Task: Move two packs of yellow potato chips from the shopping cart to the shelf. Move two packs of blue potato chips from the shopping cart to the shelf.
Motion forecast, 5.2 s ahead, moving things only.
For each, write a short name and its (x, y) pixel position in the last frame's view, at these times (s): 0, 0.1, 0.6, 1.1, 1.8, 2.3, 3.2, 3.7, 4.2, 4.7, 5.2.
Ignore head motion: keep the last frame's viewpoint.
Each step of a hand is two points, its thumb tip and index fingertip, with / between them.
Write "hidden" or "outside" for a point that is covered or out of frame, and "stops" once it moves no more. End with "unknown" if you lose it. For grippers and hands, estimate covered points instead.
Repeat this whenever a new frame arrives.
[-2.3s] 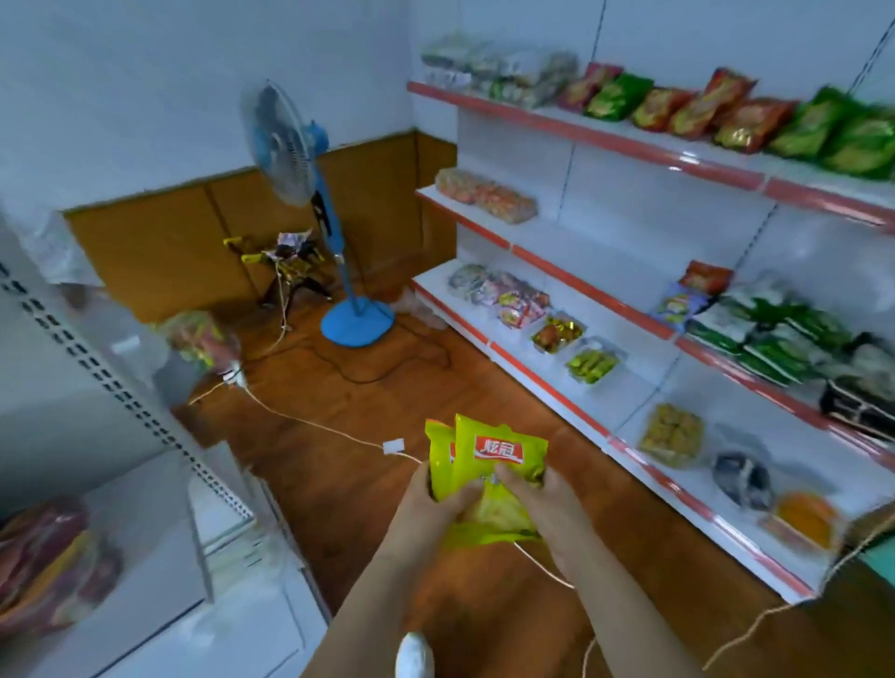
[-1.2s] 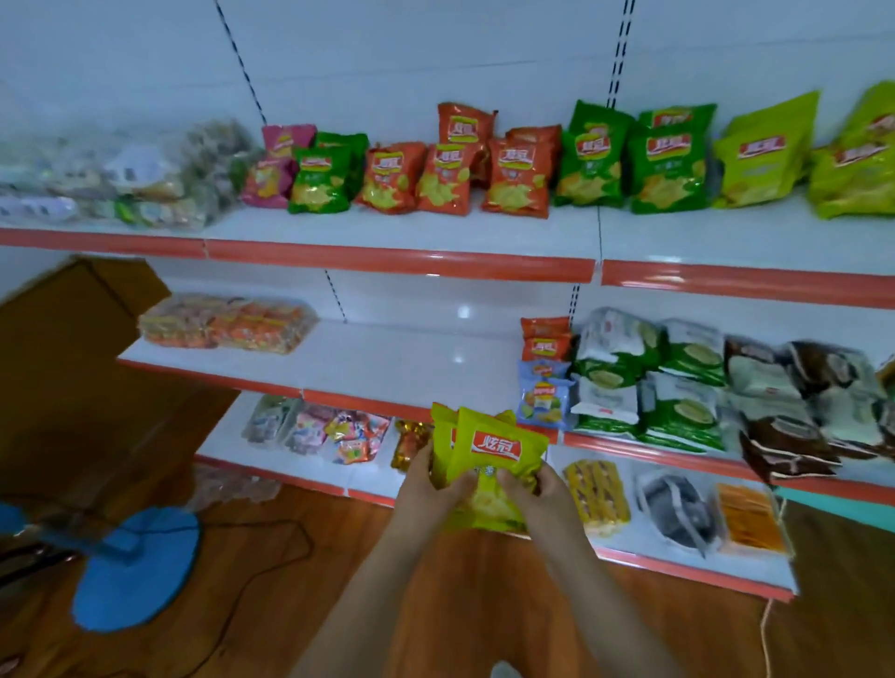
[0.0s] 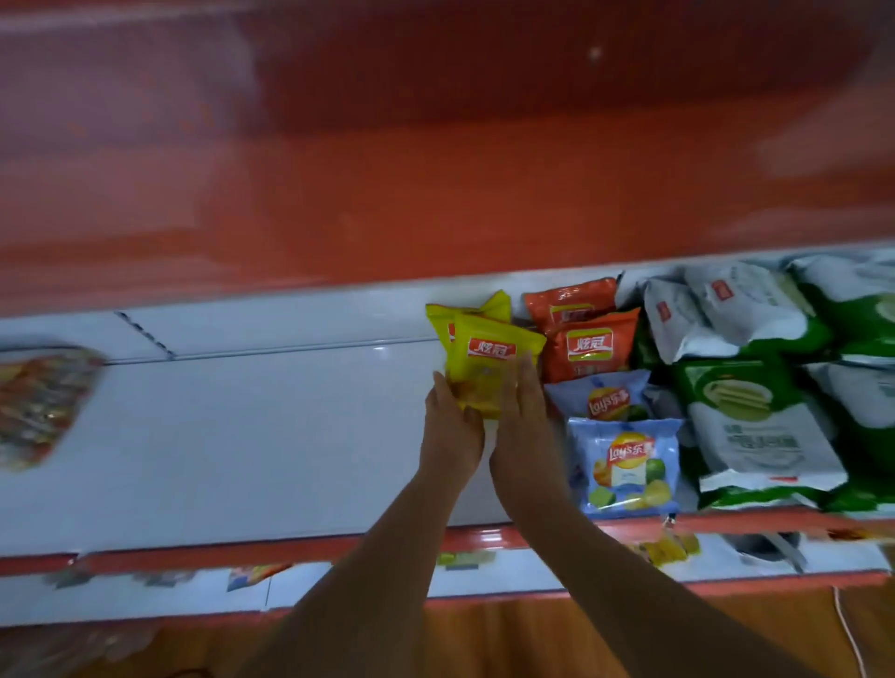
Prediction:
pair of yellow chip bags: (485, 356) (491, 357) (494, 353) (497, 340) (496, 347) (504, 365) stops
left hand: (474, 396)/(450, 376) (476, 404)/(447, 375) (487, 362)/(464, 334) (482, 353)/(458, 336) (494, 405)/(473, 407) (526, 447)/(480, 390) unknown
right hand: (502, 425)/(516, 361) (495, 452)/(492, 390) (528, 455)/(489, 405) (502, 408)/(483, 360) (510, 424)/(489, 371) (557, 460)/(589, 384) unknown

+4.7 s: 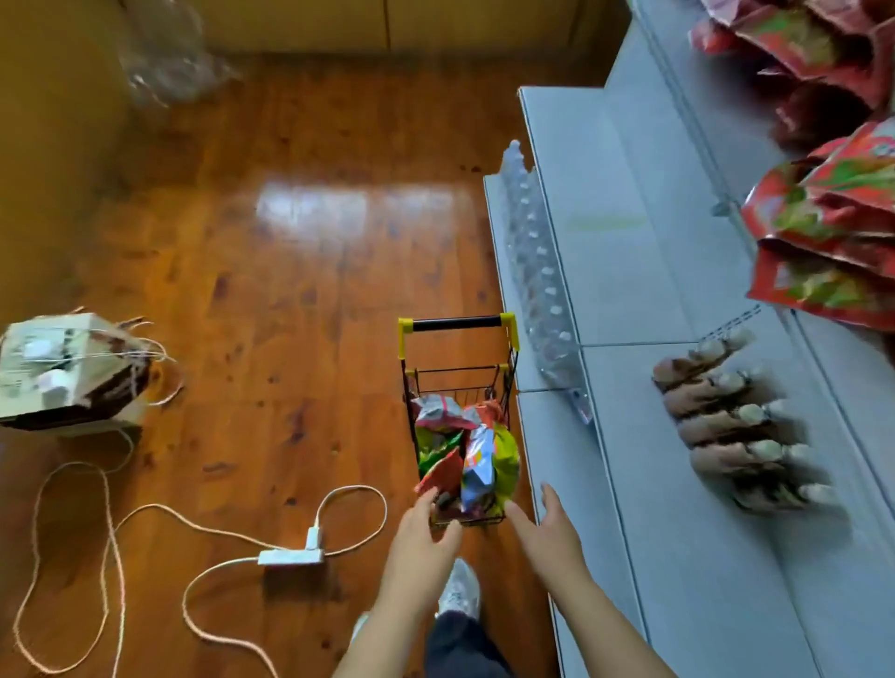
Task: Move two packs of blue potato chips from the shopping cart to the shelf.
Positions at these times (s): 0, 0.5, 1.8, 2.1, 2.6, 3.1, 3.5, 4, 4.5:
left hand: (457, 516)/(436, 483) (485, 486)/(488, 461) unknown
right hand: (506, 499)/(542, 478) (494, 451)/(500, 457) unknown

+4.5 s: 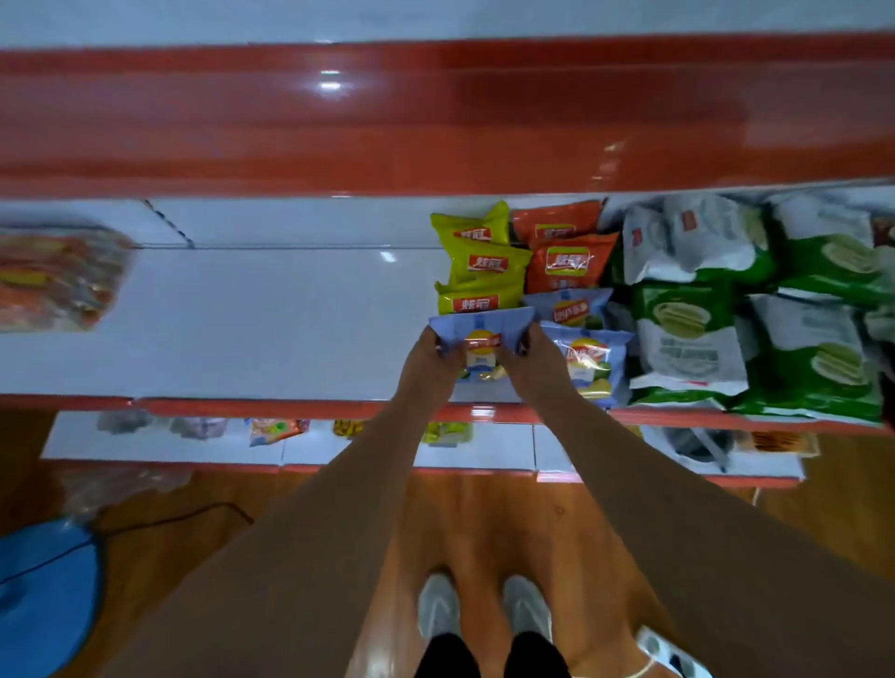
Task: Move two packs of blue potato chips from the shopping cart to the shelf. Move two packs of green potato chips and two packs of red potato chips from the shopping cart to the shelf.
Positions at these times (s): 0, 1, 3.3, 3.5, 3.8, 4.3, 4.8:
left hand: (461, 347)/(462, 334) (472, 375)/(424, 328) unknown
right hand: (498, 342)/(515, 327) (525, 376)/(562, 336) unknown

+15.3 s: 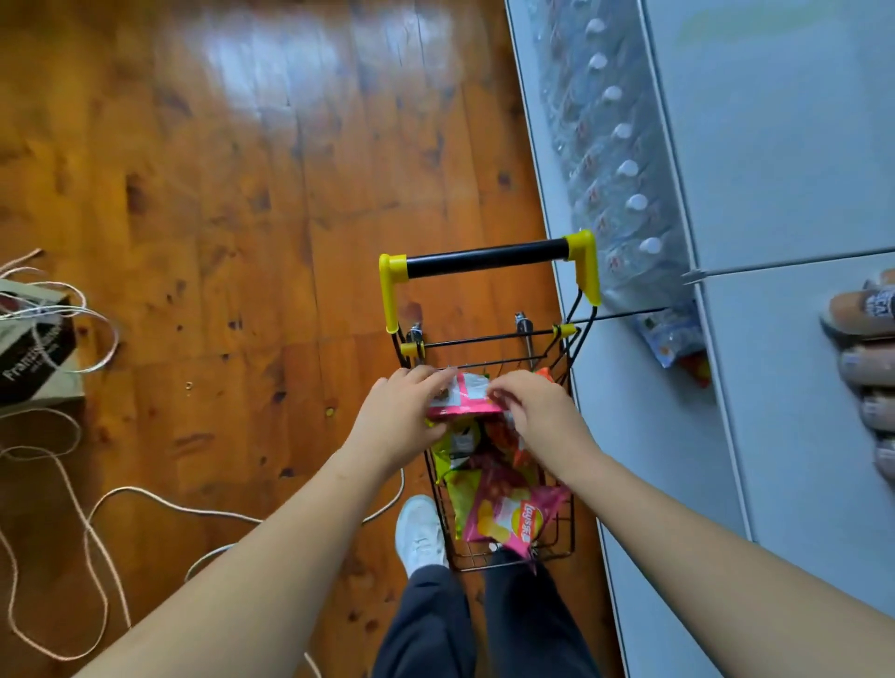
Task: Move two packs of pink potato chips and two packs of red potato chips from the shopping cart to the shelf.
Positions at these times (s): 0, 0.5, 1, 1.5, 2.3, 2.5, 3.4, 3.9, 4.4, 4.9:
pink Lay's chip bag: (464, 394) (461, 390) (457, 379) (481, 380) (481, 396) (460, 402) (451, 389) (450, 384) (468, 381) (492, 357)
orange-red chip bag: (543, 377) (543, 377) (543, 377) (543, 377) (543, 377) (531, 411) (526, 390) (510, 378) (529, 389) (560, 393)
left hand: (450, 417)/(455, 358) (453, 409)/(451, 373) (458, 401)/(444, 325) (473, 401)/(465, 365) (484, 407)/(470, 390) (460, 412)/(446, 400) (471, 414)/(462, 400) (490, 419)/(468, 389) (497, 421)/(498, 396) (624, 447)/(584, 408)
right hand: (507, 391)/(489, 384) (491, 401)/(477, 381) (502, 380)/(486, 364) (532, 367)/(514, 365) (519, 399)/(501, 414) (548, 412)/(565, 398) (550, 418)/(549, 404) (541, 412)/(536, 391) (523, 408)/(522, 393) (583, 491)/(605, 395)

